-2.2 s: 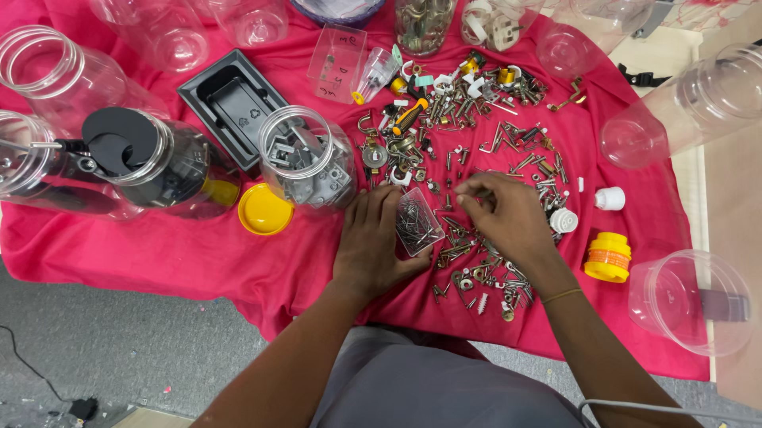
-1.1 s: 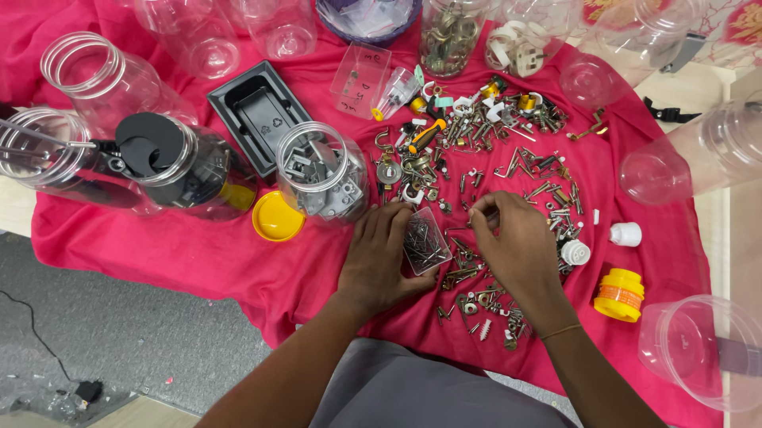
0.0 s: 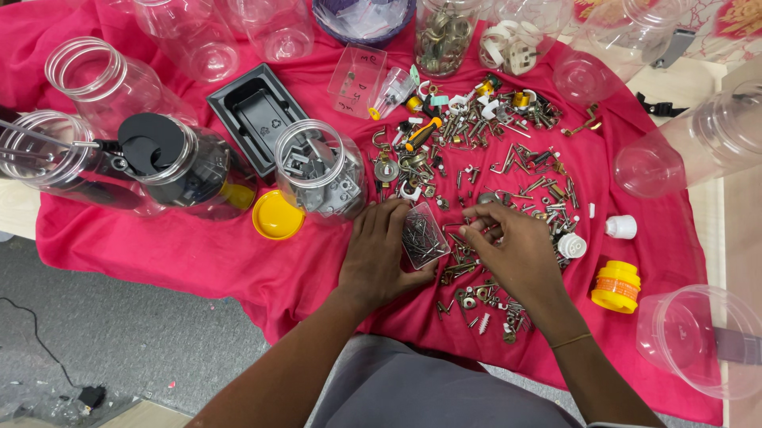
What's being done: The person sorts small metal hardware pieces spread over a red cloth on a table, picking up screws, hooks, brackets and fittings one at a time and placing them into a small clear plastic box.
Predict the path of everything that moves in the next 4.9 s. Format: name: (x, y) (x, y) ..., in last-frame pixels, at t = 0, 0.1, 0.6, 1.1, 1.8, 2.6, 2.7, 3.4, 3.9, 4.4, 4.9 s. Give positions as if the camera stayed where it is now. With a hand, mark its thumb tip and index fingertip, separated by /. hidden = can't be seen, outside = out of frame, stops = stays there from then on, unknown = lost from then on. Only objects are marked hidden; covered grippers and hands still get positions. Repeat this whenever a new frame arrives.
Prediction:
small clear plastic box of nails: (423, 235) (423, 235) (423, 237) (424, 235) (426, 234) (419, 238) (416, 238) (415, 240) (408, 243) (430, 230) (429, 229)
left hand: (434, 267)/(407, 205) (434, 267)/(407, 205) (433, 267)/(406, 205) (436, 267)/(406, 201) (435, 264)/(408, 201) (433, 267)/(408, 203) (432, 267)/(407, 203) (427, 266)/(398, 204) (421, 270)/(392, 207) (442, 259)/(414, 198) (442, 256)/(414, 197)
right hand: (464, 231)/(468, 216) (465, 231)/(470, 215) (467, 234)/(471, 226) (478, 254)/(482, 245) (454, 243)/(458, 235) (431, 232)/(430, 221) (423, 239)/(422, 225) (418, 221)/(410, 206) (406, 232)/(402, 213) (550, 197)/(547, 187) (580, 209)/(583, 199)

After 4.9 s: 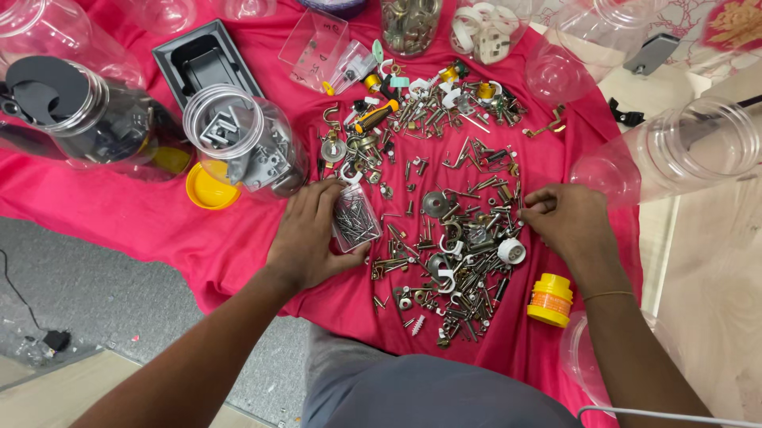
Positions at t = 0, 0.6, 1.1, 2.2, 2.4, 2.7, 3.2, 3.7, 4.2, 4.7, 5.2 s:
right hand: (525, 214)/(531, 204) (450, 263)/(446, 258) (480, 232)/(472, 224) (455, 179)/(445, 172) (469, 185)/(463, 183) (451, 282)/(462, 277) (416, 252)/(429, 249) (466, 225)/(471, 218) (451, 222)/(457, 220) (392, 217)/(395, 212) (467, 217)/(473, 216)

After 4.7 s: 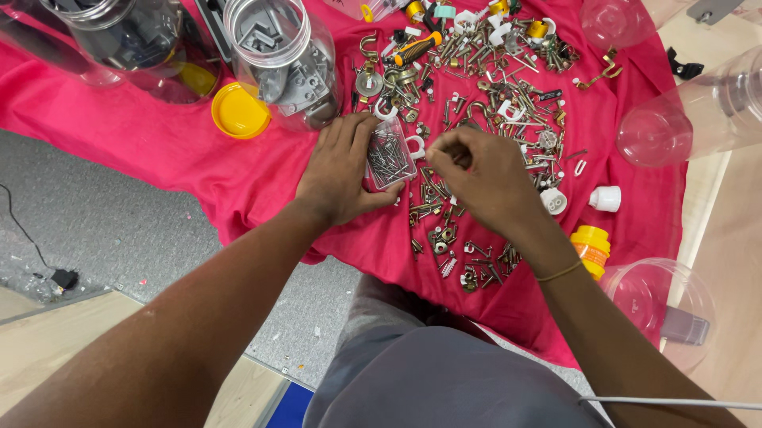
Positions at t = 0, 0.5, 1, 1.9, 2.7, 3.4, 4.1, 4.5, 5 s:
right hand: (435, 157)/(437, 153) (508, 167)/(513, 168) (506, 179)/(516, 177) (500, 170)/(509, 175) (494, 169)/(496, 154) (485, 154)/(493, 144) (475, 155)/(489, 133) (478, 149)/(489, 134) (475, 151)/(480, 140)

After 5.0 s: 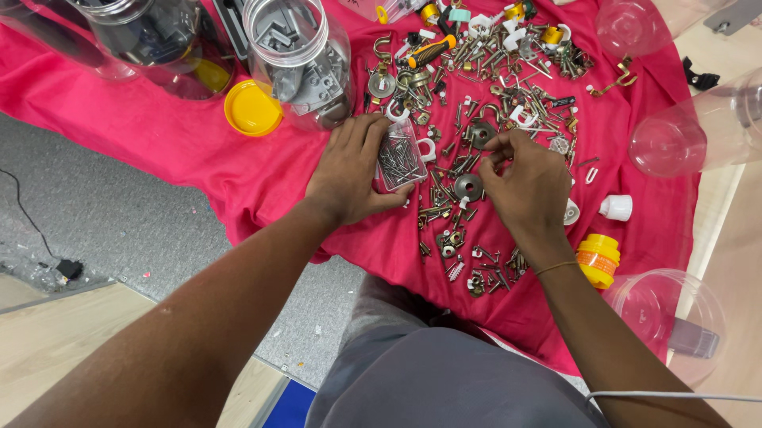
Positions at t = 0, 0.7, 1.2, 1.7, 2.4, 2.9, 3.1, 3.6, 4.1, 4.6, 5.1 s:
small clear plastic box of nails: (401, 155) (399, 154) (401, 153) (402, 154) (400, 155) (400, 156) (397, 156) (400, 155) (398, 158) (395, 157) (365, 186)
left hand: (411, 191)/(385, 120) (408, 193)/(384, 120) (409, 191)/(385, 119) (410, 192)/(386, 120) (408, 191)/(387, 120) (408, 194)/(386, 121) (408, 193)/(386, 119) (410, 192)/(384, 119) (406, 193)/(386, 121) (405, 192)/(384, 122) (369, 216)/(357, 143)
right hand: (486, 157)/(492, 145) (509, 156)/(517, 147) (496, 177)/(510, 153) (500, 175)/(518, 152) (501, 169)/(518, 151) (488, 146)/(509, 124) (413, 158)/(423, 121) (528, 156)/(543, 141) (447, 152)/(470, 126) (450, 173)/(460, 152) (393, 199)/(405, 154)

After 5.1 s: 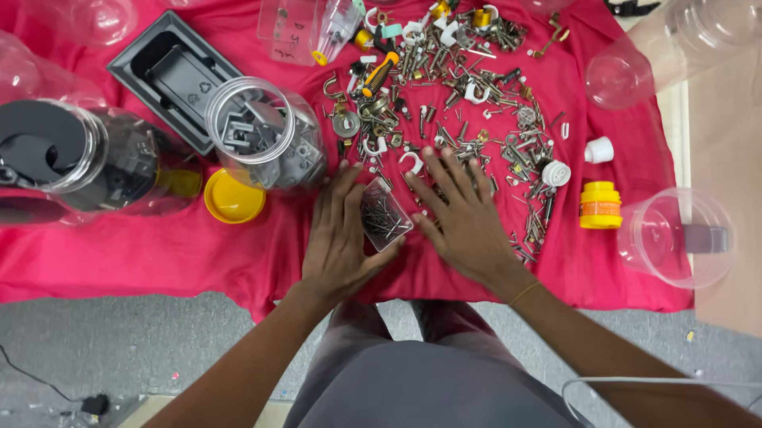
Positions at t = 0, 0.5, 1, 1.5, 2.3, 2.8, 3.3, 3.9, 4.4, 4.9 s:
small clear plastic box of nails: (383, 214) (372, 235) (364, 242) (367, 241) (378, 213) (365, 197) stops
left hand: (400, 240)/(363, 179) (389, 264)/(353, 200) (375, 273)/(351, 206) (383, 262)/(358, 203) (387, 241)/(365, 168) (492, 135)/(501, 107) (507, 130)/(509, 122) (427, 210)/(421, 193) (356, 202)/(352, 187) (391, 186)/(388, 178)
right hand: (415, 215)/(409, 170) (437, 164)/(435, 122) (418, 145)/(395, 110) (474, 214)/(534, 175) (455, 195)/(445, 162) (537, 133)/(536, 125) (516, 126)/(516, 124) (430, 195)/(426, 187) (436, 142)/(437, 127) (432, 138)/(437, 134)

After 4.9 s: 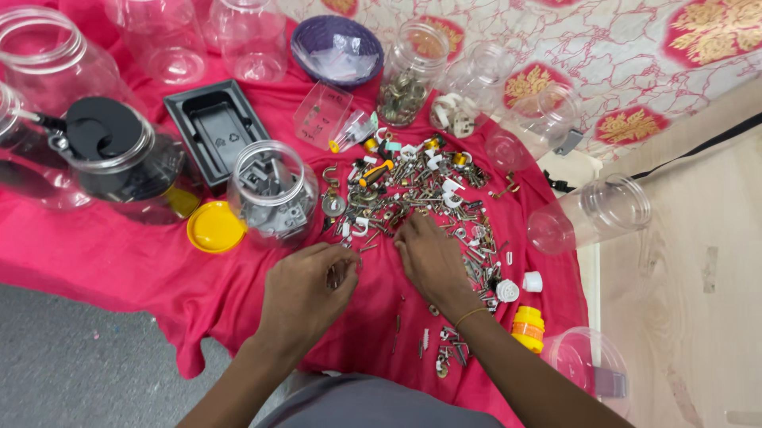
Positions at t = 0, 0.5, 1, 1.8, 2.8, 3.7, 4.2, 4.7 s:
small clear plastic box of nails: (337, 275) (337, 275) (337, 275) (337, 275) (344, 273) (320, 282) (322, 277) (316, 283)
orange and black screwdriver: (376, 174) (376, 174) (376, 174) (376, 174) (376, 174) (358, 172) stops
left hand: (355, 269)/(354, 262) (402, 264)/(401, 251) (397, 271)/(392, 248) (314, 270)/(302, 270) (359, 303)/(329, 235) (345, 306)/(298, 258) (342, 298)/(298, 255) (336, 308)/(293, 259)
right hand: (396, 242)/(401, 240) (399, 240)/(400, 233) (403, 260)/(400, 250) (423, 271)/(417, 255) (418, 265)/(415, 248) (370, 178)/(365, 162) (445, 237)/(442, 224) (412, 211)/(416, 204)

